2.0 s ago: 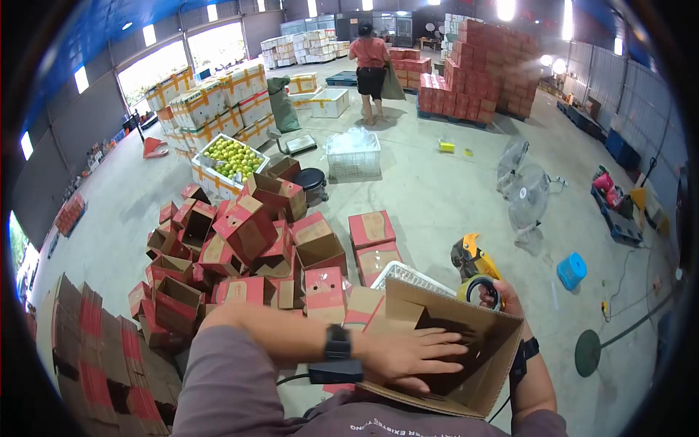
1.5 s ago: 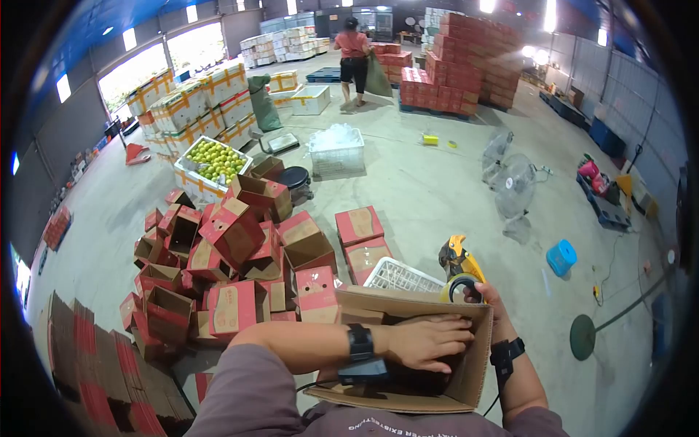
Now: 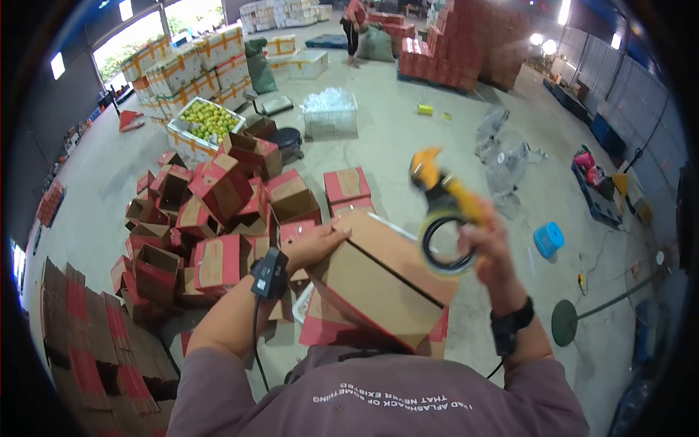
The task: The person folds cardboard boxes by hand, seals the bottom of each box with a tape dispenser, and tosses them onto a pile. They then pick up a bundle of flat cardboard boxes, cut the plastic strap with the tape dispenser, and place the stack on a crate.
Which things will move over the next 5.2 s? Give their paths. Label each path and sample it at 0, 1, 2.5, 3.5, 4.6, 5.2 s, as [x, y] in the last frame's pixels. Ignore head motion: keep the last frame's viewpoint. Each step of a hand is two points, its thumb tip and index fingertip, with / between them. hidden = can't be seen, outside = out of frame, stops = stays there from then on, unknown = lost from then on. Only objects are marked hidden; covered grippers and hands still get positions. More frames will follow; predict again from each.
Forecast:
yellow tape dispenser: [446, 213] [332, 195] [461, 332] [456, 280] [403, 240] [401, 242]
red and brown cardboard box: [380, 279] [357, 282] [406, 284] [459, 322] [427, 292] [423, 292]
left hand: [345, 233]/[344, 221] [362, 318]/[370, 274] [378, 309]/[382, 280] [460, 287]/[462, 280] [411, 246]/[407, 243] [412, 247]/[405, 240]
right hand: [468, 233]/[465, 192] [319, 181]/[332, 177] [457, 341]/[460, 321] [513, 306]/[509, 279] [451, 317]/[447, 316] [465, 318]/[461, 312]

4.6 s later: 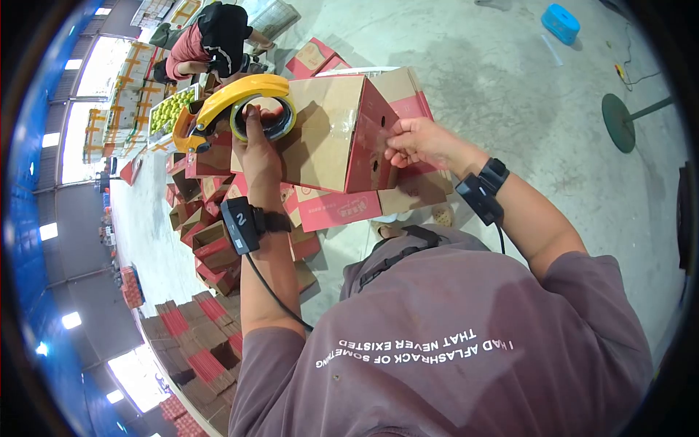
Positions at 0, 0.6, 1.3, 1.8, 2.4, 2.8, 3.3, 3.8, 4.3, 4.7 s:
yellow tape dispenser: [240, 109] [240, 113] [262, 105] [350, 94] [243, 84] [268, 149] [307, 106] [388, 85] [422, 85] [410, 10]
red and brown cardboard box: [328, 131] [322, 133] [291, 157] [286, 137] [245, 155] [207, 164] [309, 138] [420, 119] [452, 124] [374, 112]
left hand: [249, 109]/[255, 105] [250, 110]/[254, 104] [279, 112]/[280, 106] [220, 134]/[221, 118] [227, 208]/[243, 197] [213, 145]/[234, 143] [275, 180]/[275, 154] [359, 138]/[347, 109] [384, 108]/[395, 112] [309, 176]/[320, 170]
right hand: [391, 143]/[388, 144] [371, 144]/[366, 138] [331, 115]/[322, 50] [355, 112]/[349, 101] [239, 98]/[246, 49] [288, 176]/[262, 111] [315, 113]/[315, 107] [402, 84]/[391, 86] [445, 84]/[431, 96] [436, 23]/[416, 15]

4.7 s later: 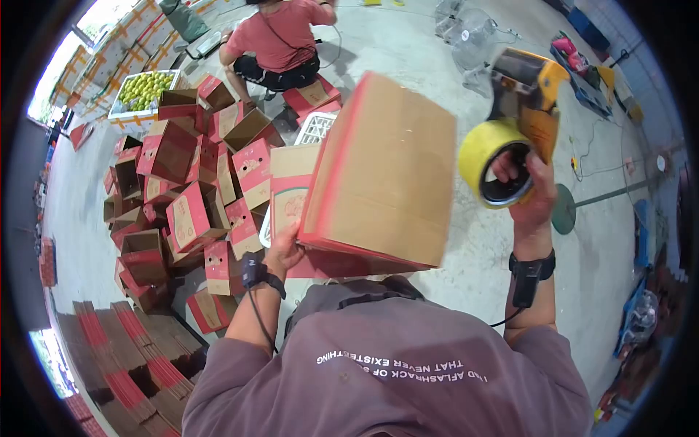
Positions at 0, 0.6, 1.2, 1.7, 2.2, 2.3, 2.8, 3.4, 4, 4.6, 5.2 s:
yellow tape dispenser: [511, 131] [333, 137] [322, 127] [312, 134] [404, 177] [390, 179] [313, 189] [400, 187] [442, 191] [389, 123] [382, 111]
red and brown cardboard box: [380, 175] [265, 176] [290, 174] [292, 182] [334, 152] [341, 151] [251, 154] [184, 319] stops
stack of flat cardboard boxes: [306, 213] [306, 213] [306, 213] [306, 213] [306, 213] [306, 213] [306, 213] [317, 205] [349, 207] [324, 189] [331, 195]
white plastic crate: [311, 133] [311, 133] [311, 133] [311, 133] [311, 133] [311, 133] [307, 136] [303, 140] [324, 139] [296, 171] [296, 189]
left hand: [297, 220]/[309, 216] [268, 224]/[253, 182] [286, 203]/[284, 158] [263, 125]/[279, 126] [279, 168]/[285, 168] [290, 166]/[296, 168] [216, 219]/[229, 214] [268, 214]/[268, 215] [282, 235]/[295, 239] [291, 249]/[311, 240] [312, 264]/[317, 260]
right hand: [530, 155]/[509, 133] [346, 161]/[343, 117] [347, 148]/[333, 91] [344, 149]/[314, 99] [411, 186]/[393, 169] [394, 196]/[385, 184] [303, 191]/[289, 162] [404, 190]/[398, 192] [446, 192]/[432, 193] [391, 128]/[386, 136] [385, 112]/[382, 120]

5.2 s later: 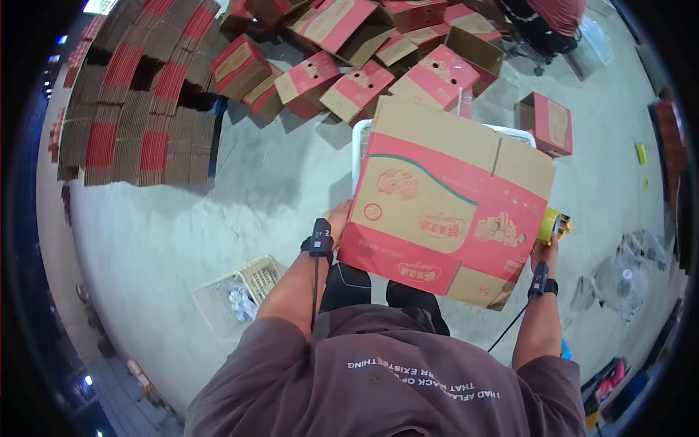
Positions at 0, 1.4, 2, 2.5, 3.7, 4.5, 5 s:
yellow tape dispenser: [553, 226] [297, 138] [301, 149] [180, 188] [111, 143] [90, 47] [81, 69]
red and brown cardboard box: hidden [233, 172] [230, 170] [142, 208] [110, 216] [125, 216] [145, 204]
stack of flat cardboard boxes: [446, 202] [112, 203] [60, 221] stops
white plastic crate: [437, 142] [308, 170] [196, 176] stops
left hand: [356, 199]/[363, 199] [186, 195]/[187, 189] [180, 181]/[180, 173] [99, 187]/[101, 171] [101, 237]/[104, 221] [130, 254]/[137, 227] [158, 262]/[164, 239]
right hand: [552, 231]/[542, 225] [297, 142]/[299, 142] [294, 154]/[304, 149] [176, 213]/[190, 170] [101, 159]/[119, 123] [75, 50]/[90, 43] [70, 67]/[80, 69]

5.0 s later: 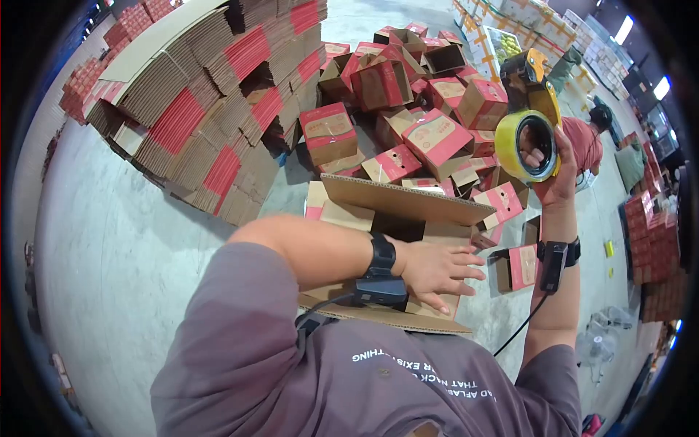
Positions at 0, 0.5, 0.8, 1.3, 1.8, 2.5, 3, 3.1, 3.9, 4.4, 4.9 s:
yellow tape dispenser: [529, 120] [462, 205] [454, 199] [418, 228] [385, 121] [303, 168] [487, 295] [487, 316] [437, 164] [498, 250] [485, 275]
red and brown cardboard box: [393, 251] [379, 252] [378, 227] [391, 228] [435, 229] [448, 229] [404, 216] [394, 215] [471, 272] [479, 263] [452, 164]
left hand: [441, 314]/[472, 290] [318, 282]/[335, 263] [348, 196]/[338, 178] [353, 206]/[338, 179] [361, 281]/[369, 233] [362, 273]/[363, 230] [363, 280]/[370, 248] [369, 283]/[378, 251] [386, 333]/[408, 298] [397, 329]/[419, 290] [427, 195]/[425, 161]
right hand: [554, 129]/[534, 124] [481, 210]/[469, 191] [476, 202]/[463, 184] [444, 257]/[455, 209] [384, 112]/[396, 93] [282, 171]/[298, 153] [499, 318]/[499, 285] [478, 312]/[479, 289] [421, 151]/[432, 143] [483, 252]/[493, 236] [493, 279]/[500, 270]

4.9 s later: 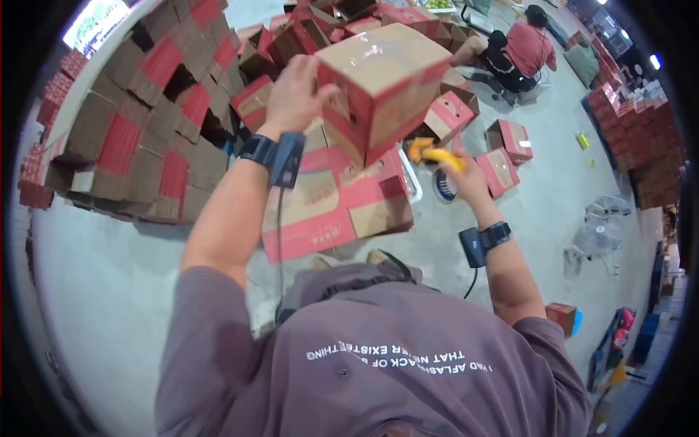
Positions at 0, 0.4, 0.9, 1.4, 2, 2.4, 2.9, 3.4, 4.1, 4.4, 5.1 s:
yellow tape dispenser: [437, 166] [425, 185] [441, 170] [390, 145] [323, 72] [422, 73] [376, 110] [381, 90] [353, 44] [256, 103] [403, 153]
red and brown cardboard box: [382, 87] [368, 71] stops
red and brown cardboard box: [333, 197] [329, 183] [291, 203] [330, 166] [343, 145] [365, 178] [343, 181] [338, 146] [355, 150] [344, 159] [346, 149]
left hand: [327, 95]/[313, 67] [279, 219]/[263, 211] [232, 189]/[238, 178] [226, 124]/[220, 109] [278, 183]/[297, 157] [406, 182]/[439, 145] [332, 196]/[358, 185] [292, 104]/[289, 99] [329, 191]/[330, 136] [327, 190]/[326, 136] [325, 187]/[322, 152]
right hand: [445, 167]/[452, 158] [428, 194]/[424, 195] [444, 179]/[444, 177] [407, 170]/[407, 127] [337, 78]/[341, 63] [444, 88]/[442, 82] [400, 90]/[390, 94] [407, 79]/[396, 76] [360, 40]/[367, 30] [238, 99]/[251, 87] [418, 161]/[420, 128]

